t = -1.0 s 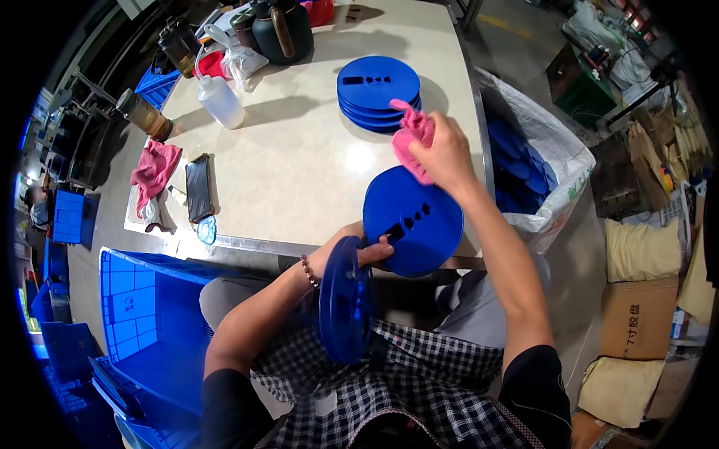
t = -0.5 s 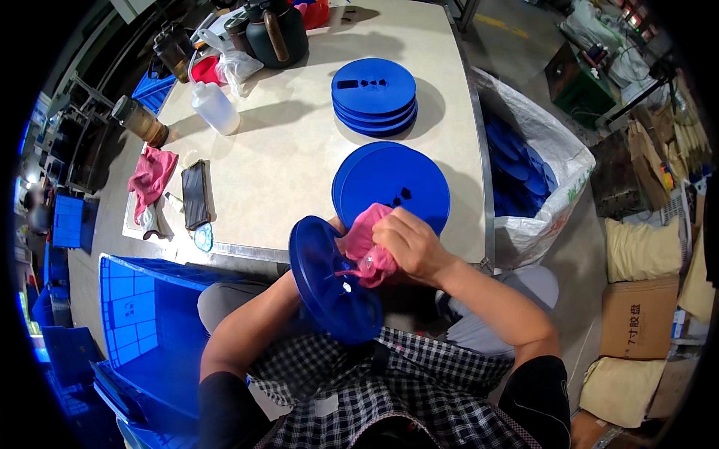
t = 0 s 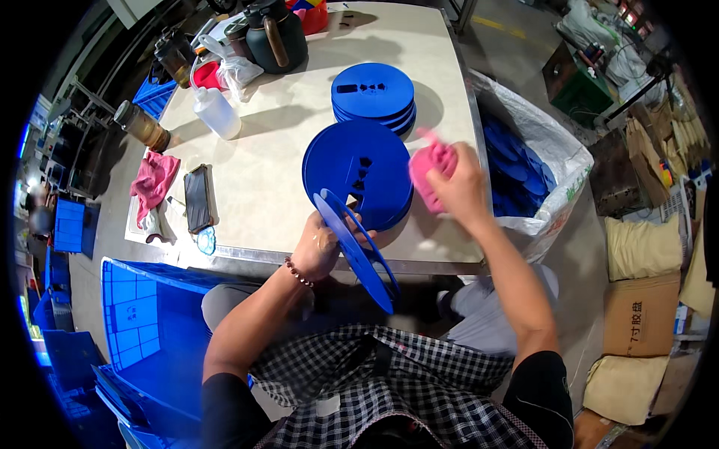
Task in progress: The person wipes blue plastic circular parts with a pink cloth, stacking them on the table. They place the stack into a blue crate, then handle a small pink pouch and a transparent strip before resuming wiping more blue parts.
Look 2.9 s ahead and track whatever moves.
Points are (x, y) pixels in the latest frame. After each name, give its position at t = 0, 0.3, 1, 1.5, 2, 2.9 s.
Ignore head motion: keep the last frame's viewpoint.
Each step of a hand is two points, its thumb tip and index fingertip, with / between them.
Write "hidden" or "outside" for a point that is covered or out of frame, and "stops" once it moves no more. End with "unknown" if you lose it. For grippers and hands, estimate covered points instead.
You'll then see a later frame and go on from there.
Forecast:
pink wiping cloth: (430, 172) (430, 206) (313, 280) (340, 198) (404, 181) (430, 172)
bunch of blue plastic discs: (357, 193) (359, 194) (395, 211) (361, 263) (362, 245) (359, 223)
left hand: (356, 217)/(356, 215) (361, 214)/(360, 217) (387, 212)/(401, 219) (391, 223)/(401, 225) (381, 234)/(387, 227) (361, 250)/(367, 227)
right hand: (431, 174)/(441, 168) (433, 198)/(425, 176) (319, 261)/(320, 246) (346, 209)/(355, 194) (399, 182)/(414, 167) (414, 182)/(429, 170)

